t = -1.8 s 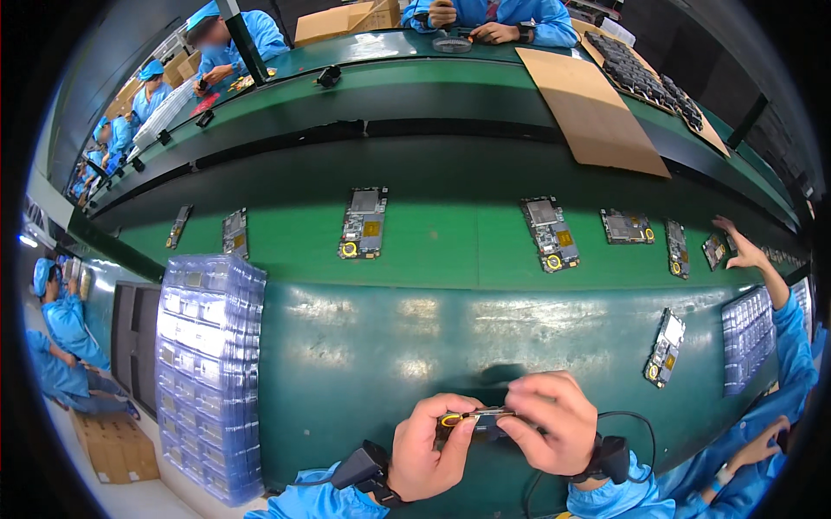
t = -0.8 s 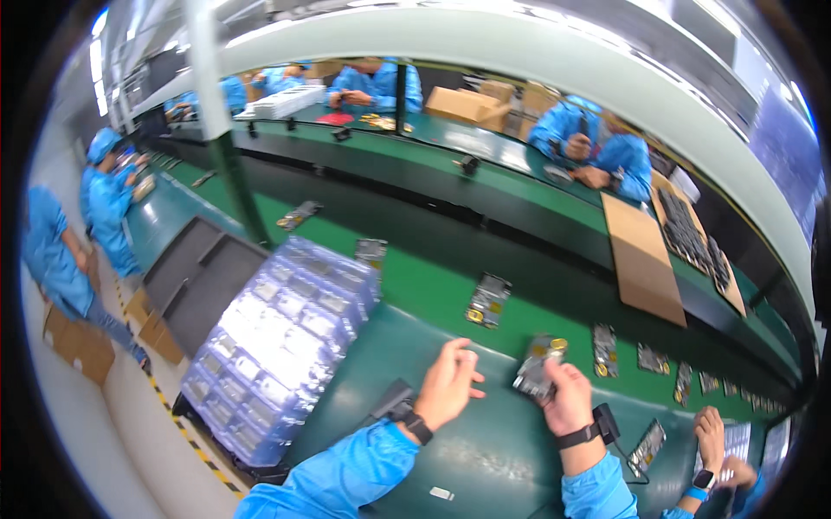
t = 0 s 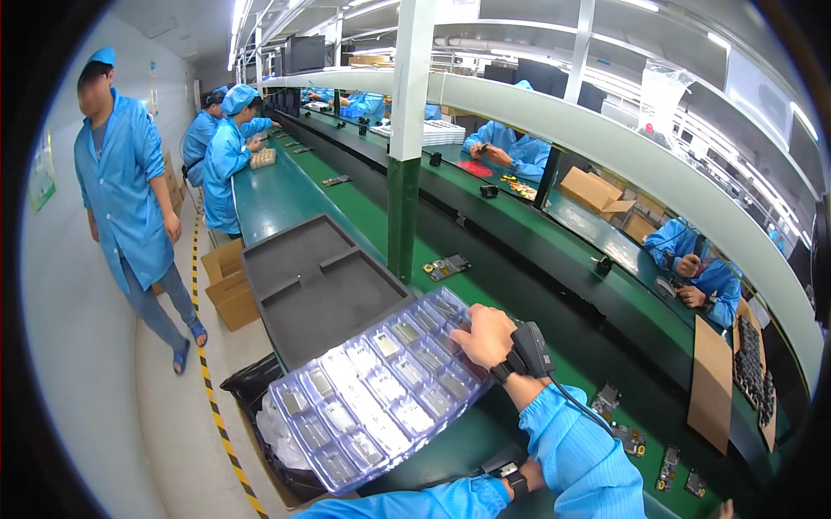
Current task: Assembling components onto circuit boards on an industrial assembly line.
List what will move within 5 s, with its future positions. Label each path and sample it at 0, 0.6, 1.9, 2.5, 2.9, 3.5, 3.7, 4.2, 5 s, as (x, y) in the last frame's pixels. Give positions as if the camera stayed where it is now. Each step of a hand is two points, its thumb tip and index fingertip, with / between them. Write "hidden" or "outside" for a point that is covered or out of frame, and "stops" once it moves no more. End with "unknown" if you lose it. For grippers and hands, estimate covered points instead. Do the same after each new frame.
circuit board with yellow ring: (526, 340) (526, 340) (570, 395) (596, 518) outside outside outside outside outside
left hand: (568, 465)/(571, 447) (580, 446)/(581, 436) (547, 409)/(550, 383) outside/(581, 500) outside/(587, 514) outside/(588, 517) outside outside outside
right hand: (460, 333)/(470, 319) (564, 442)/(565, 434) outside outside outside outside outside outside outside

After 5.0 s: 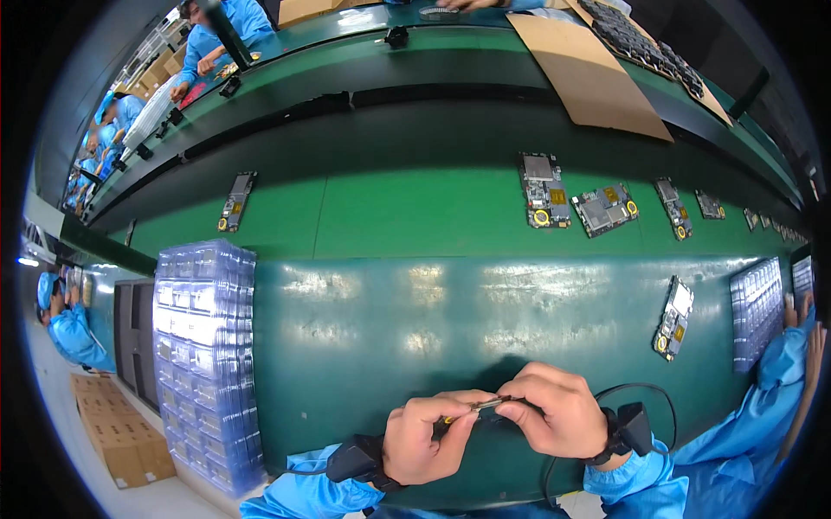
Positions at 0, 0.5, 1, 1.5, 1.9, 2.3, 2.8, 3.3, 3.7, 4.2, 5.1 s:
circuit board with yellow ring: (480, 407) (488, 417) (489, 240) (509, 195) stops
circuit board with yellow ring: (238, 201) (238, 201) (238, 201) (238, 201) (238, 201) (238, 201) (238, 201) (298, 186) (358, 256) (506, 400) (509, 407)
small silver metal shield: hidden hidden hidden hidden hidden hidden (474, 346) (503, 350) (527, 337) (518, 388) (523, 395)
left hand: (470, 414)/(458, 401) (475, 412)/(472, 389) (364, 276)/(355, 254) (417, 282)/(410, 260) (439, 270)/(436, 251) (432, 279)/(430, 260) (395, 275)/(392, 259) (303, 211)/(279, 197) (336, 274)/(318, 241) (484, 399)/(492, 355) (495, 411)/(507, 373)
right hand: (499, 409)/(504, 396) (494, 425)/(506, 422) (499, 252)/(492, 269) (237, 351)/(232, 329) (180, 309)/(187, 298) (162, 314)/(172, 304) (494, 351)/(489, 339) (514, 362)/(507, 351) (540, 360)/(548, 348) (532, 398)/(531, 394) (534, 411)/(531, 405)

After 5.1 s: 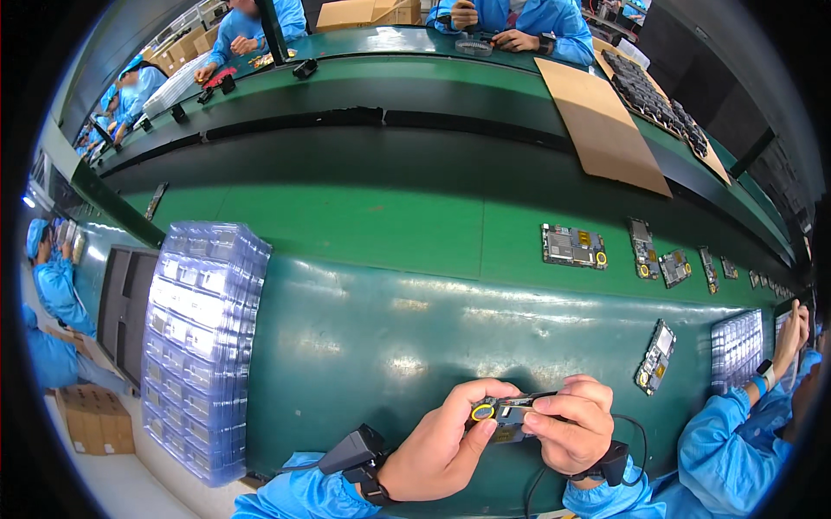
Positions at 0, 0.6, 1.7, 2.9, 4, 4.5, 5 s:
circuit board with yellow ring: (512, 415) (500, 419) (512, 408) (632, 235) stops
small silver metal shield: (517, 411) (505, 420) (496, 408) hidden hidden hidden hidden
small silver metal shield: hidden hidden hidden hidden hidden (229, 311) (341, 353)
left hand: (492, 423)/(506, 388) (489, 421)/(489, 404) (481, 406)/(479, 384) (421, 308)/(409, 280) (479, 289)/(478, 275) (437, 305)/(440, 286) (453, 315)/(454, 300)
right hand: (524, 427)/(524, 420) (517, 431)/(514, 426) (504, 415)/(508, 403) (545, 265)/(530, 274) (178, 332)/(181, 325) (254, 328)/(255, 313) (664, 353)/(663, 353)

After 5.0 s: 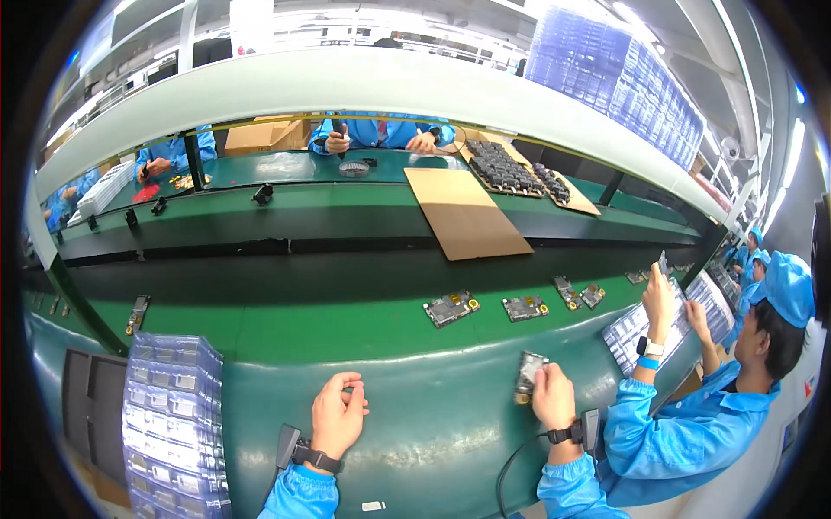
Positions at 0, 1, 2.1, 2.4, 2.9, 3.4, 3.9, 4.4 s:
circuit board with yellow ring: (530, 378) (414, 442) (413, 442) (411, 441) (408, 442) (401, 445) (399, 445) (409, 444)
small silver metal shield: (289, 416) (427, 425) (418, 437) (417, 437) (416, 438) (409, 446) (408, 447) hidden
left hand: (359, 389)/(358, 379) (403, 467)/(413, 422) (402, 446)/(406, 426) (401, 445)/(405, 425) (400, 447)/(404, 426) (399, 448)/(396, 435) stops
right hand: (541, 371)/(542, 372) (442, 435)/(434, 423) (432, 448)/(428, 439) (430, 448)/(425, 439) (431, 448)/(425, 441) (426, 453)/(420, 446) (423, 455)/(417, 445) (419, 449)/(422, 440)

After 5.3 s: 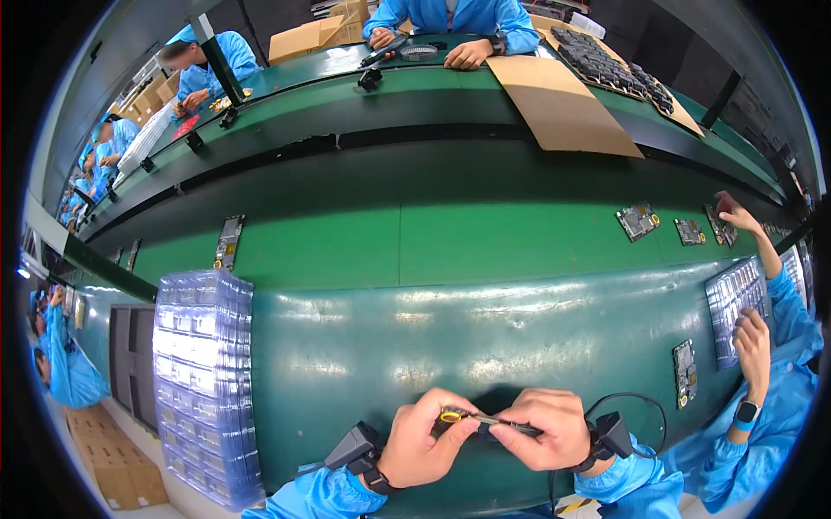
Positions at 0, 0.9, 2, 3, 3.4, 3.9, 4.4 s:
circuit board with yellow ring: (486, 420) (666, 218) stops
circuit board with yellow ring: (229, 243) (229, 243) (229, 243) (229, 243) (229, 243) (300, 221) (307, 226)
small silver metal shield: hidden hidden hidden hidden (505, 325) (524, 341) (519, 339)
left hand: (474, 419)/(469, 404) (437, 349)/(437, 326) (479, 308)/(478, 301) (439, 326)/(441, 313) (412, 316)/(412, 298) (311, 247)/(290, 228) (294, 241)/(274, 222)
right hand: (495, 427)/(500, 415) (542, 297)/(537, 295) (192, 473)/(191, 462) (217, 405)/(215, 369) (509, 337)/(505, 321) (522, 356)/(526, 349) (525, 355)/(520, 344)

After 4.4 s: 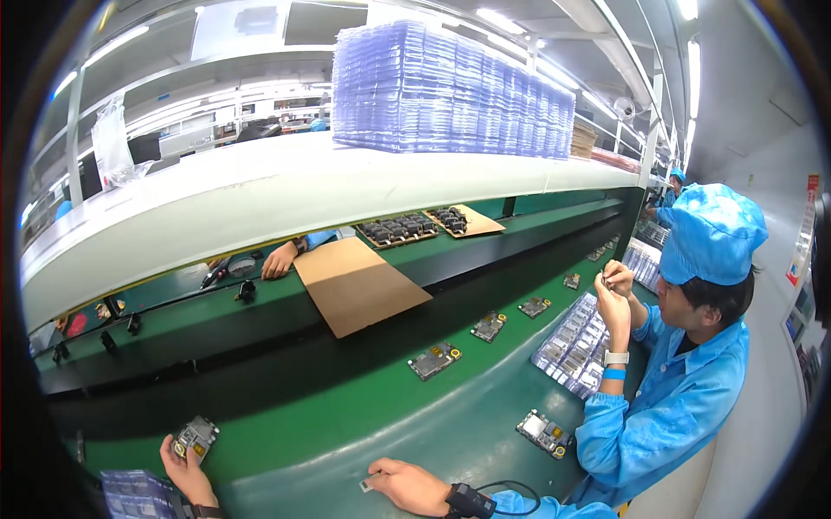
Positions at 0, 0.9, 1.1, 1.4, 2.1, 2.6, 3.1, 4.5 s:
circuit board with yellow ring: (195, 439) (335, 514) outside outside outside outside outside outside
small silver metal shield: (367, 484) (360, 515) outside outside outside outside outside hidden
left hand: (190, 449)/(171, 435) outside/(326, 511) outside/(334, 511) outside/(337, 512) outside/(341, 516) outside/(344, 518) outside outside
right hand: (378, 493)/(370, 487) (361, 518)/(353, 508) outside outside outside outside outside outside

